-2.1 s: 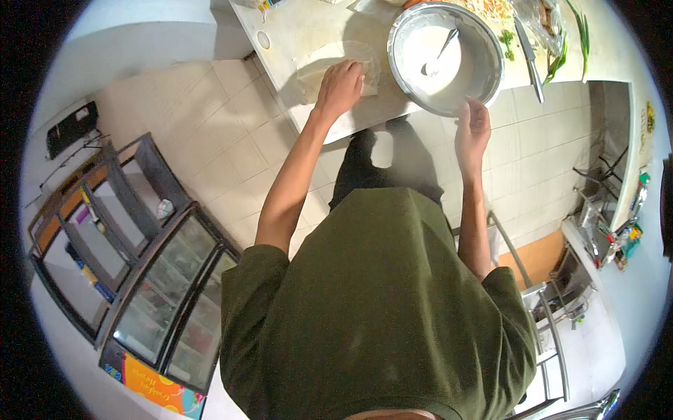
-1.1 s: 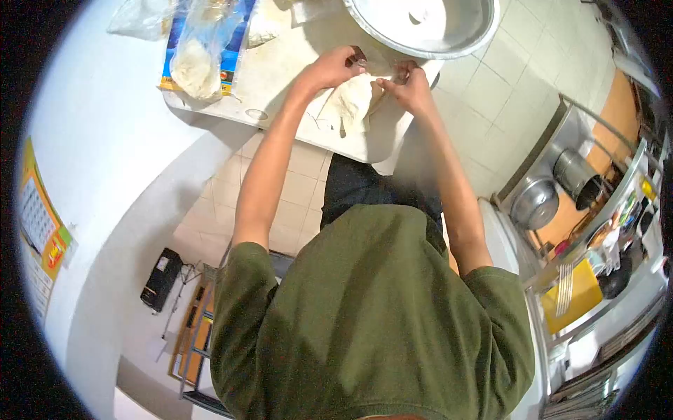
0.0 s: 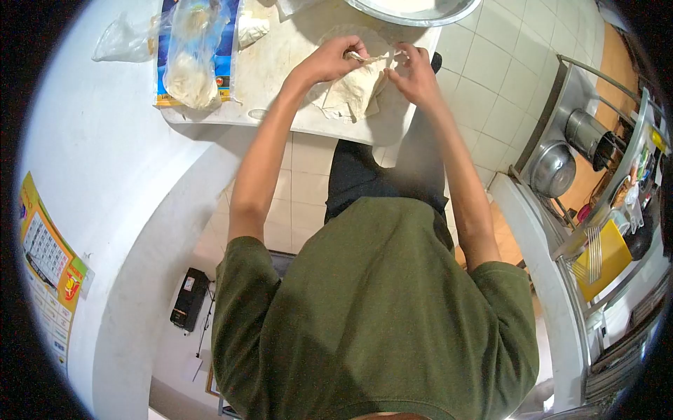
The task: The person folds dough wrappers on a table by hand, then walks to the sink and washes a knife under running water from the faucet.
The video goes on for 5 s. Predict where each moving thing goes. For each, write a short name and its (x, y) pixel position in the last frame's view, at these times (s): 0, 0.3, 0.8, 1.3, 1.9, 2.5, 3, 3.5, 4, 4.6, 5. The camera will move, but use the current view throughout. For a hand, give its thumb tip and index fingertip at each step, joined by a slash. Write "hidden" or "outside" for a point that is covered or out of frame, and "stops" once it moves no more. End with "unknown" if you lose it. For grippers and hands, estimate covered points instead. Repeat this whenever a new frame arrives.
left hand: (362, 63)/(361, 59) (355, 68)/(356, 65) (360, 79)/(359, 72) (340, 50)/(341, 42) (349, 58)/(340, 58) (346, 61)/(341, 61) (356, 58)/(346, 49) (358, 62)/(348, 46) (367, 58)/(374, 42) (367, 59)/(382, 49) (370, 51)/(379, 47)
right hand: (387, 69)/(398, 48) (382, 72)/(382, 54) (373, 74)/(383, 52) (375, 57)/(370, 44) (368, 59)/(379, 42) (366, 57)/(375, 45) (371, 56)/(377, 47) (383, 40)/(378, 34) outside outside (422, 6)/(407, 2)

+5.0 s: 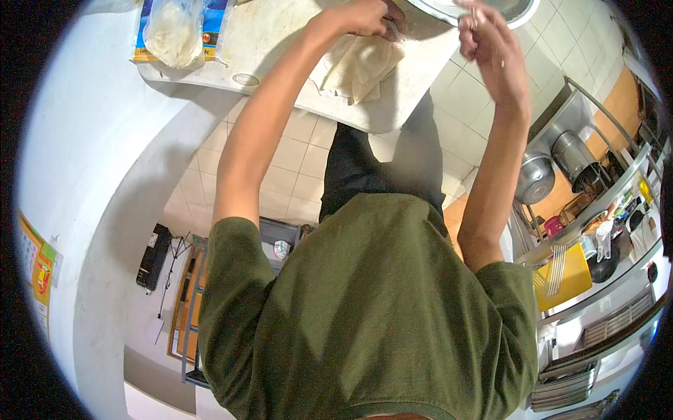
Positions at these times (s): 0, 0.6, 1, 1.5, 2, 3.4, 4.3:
left hand: (387, 34)/(397, 31) (394, 34)/(394, 26) (392, 35)/(393, 29) (371, 55)/(380, 48) (375, 51)/(385, 44) (382, 50)/(384, 40) (377, 32)/(369, 18)
right hand: (477, 12)/outside (378, 77)/(374, 64) (386, 74)/(381, 62) (396, 66)/(416, 34) (387, 65)/(398, 34) (394, 64)/(405, 39) (400, 46)/(414, 33)

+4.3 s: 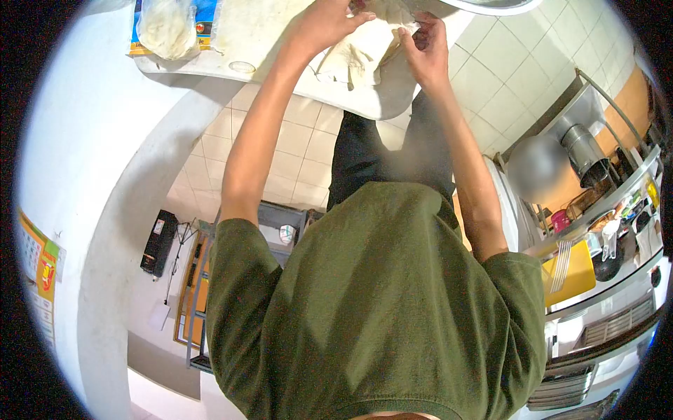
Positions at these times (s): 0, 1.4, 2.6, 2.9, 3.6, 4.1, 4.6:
pale dough wrapper: (364, 48) (352, 56) (340, 55) (342, 55) (340, 61) (353, 67) (354, 63)
left hand: (375, 15)/(366, 1) (356, 23)/(360, 17) (300, 53)/(285, 52) (340, 93)/(331, 94) (365, 81)/(368, 65) (340, 99)/(353, 68) (331, 98)/(341, 70)
right hand: (400, 30)/(416, 16) (384, 48)/(373, 27) (359, 44)/(366, 21) (357, 52)/(356, 28) (353, 60)/(343, 46) (360, 58)/(353, 49) (363, 57)/(360, 50)

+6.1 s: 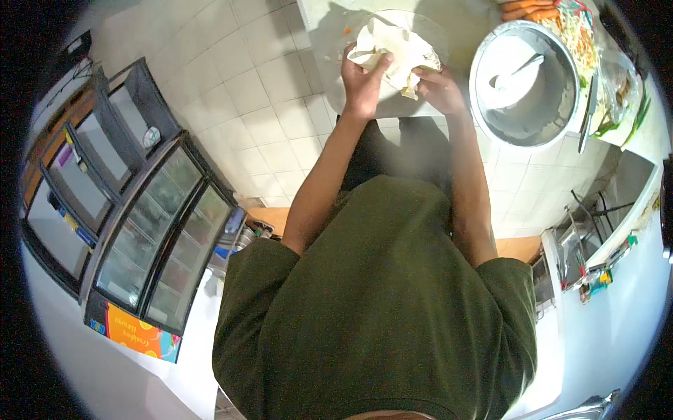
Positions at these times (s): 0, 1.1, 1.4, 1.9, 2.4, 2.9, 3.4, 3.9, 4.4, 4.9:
left hand: (390, 54)/(374, 41) (382, 56)/(372, 45) (379, 58)/(368, 47) (371, 58)/(361, 41) (410, 30)/(419, 20) (412, 33)/(413, 24) (407, 30)/(413, 29) (406, 31)/(412, 34) (402, 28)/(414, 31) (391, 54)/(410, 48)
right hand: (416, 72)/(409, 59) (407, 63)/(417, 45) (416, 66)/(429, 48) (410, 43)/(422, 34) (428, 45)/(433, 36) (494, 57)/(502, 47) (503, 72)/(497, 64) (406, 54)/(413, 45) (407, 55)/(418, 46) (419, 64)/(422, 42)

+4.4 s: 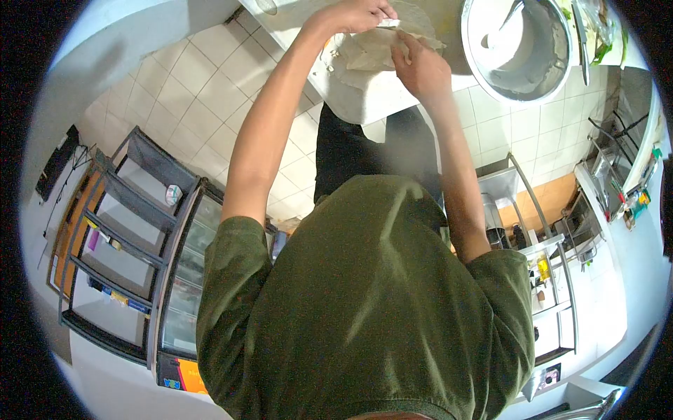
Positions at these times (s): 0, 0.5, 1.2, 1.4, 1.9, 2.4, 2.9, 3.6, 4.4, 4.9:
pale dough wrapper: (376, 50) (389, 56) (399, 55) (404, 59) (402, 57) (394, 59) (394, 68) (378, 62) (386, 62) (387, 57)
left hand: (378, 20)/(391, 19) (378, 51)/(395, 39) (386, 50)/(395, 34) (400, 53)/(404, 35) (416, 40)/(416, 33) (424, 54)/(417, 43) (405, 57)/(429, 60) (427, 64)/(430, 40) (409, 57)/(424, 44) (440, 62)/(439, 37)
right hand: (394, 48)/(401, 33) (409, 51)/(404, 29) (411, 87)/(413, 57) (419, 86)/(434, 63) (422, 69)/(436, 69) (422, 74)/(433, 76) (398, 86)/(421, 73) (370, 94)/(400, 75) (374, 96)/(401, 68) (371, 101)/(390, 75)

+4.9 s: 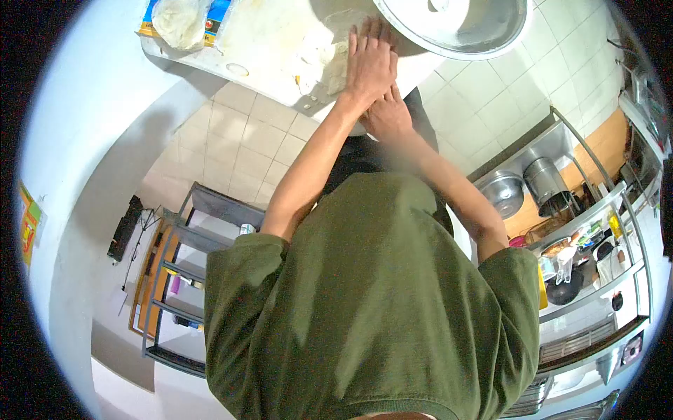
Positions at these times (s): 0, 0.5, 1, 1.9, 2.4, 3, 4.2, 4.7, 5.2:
pale dough wrapper: (347, 69) (343, 63) (347, 60) (326, 82) (329, 71) (323, 72) (325, 70) (317, 84) (323, 82)
left hand: (393, 51)/(382, 27) (383, 46)/(370, 18) (385, 47)/(365, 20) (311, 111)/(300, 104) (302, 117)/(298, 115) (297, 116)/(294, 114) (336, 98)/(321, 94) (335, 99)/(328, 96) (337, 97)/(331, 95)
right hand: (354, 112)/(361, 82) (397, 112)/(412, 80) (397, 94)/(403, 62) (354, 92)/(340, 73) (315, 98)/(302, 86) (323, 97)/(318, 91) (335, 65)/(330, 56) (330, 71)/(316, 72) (336, 76)/(331, 84)

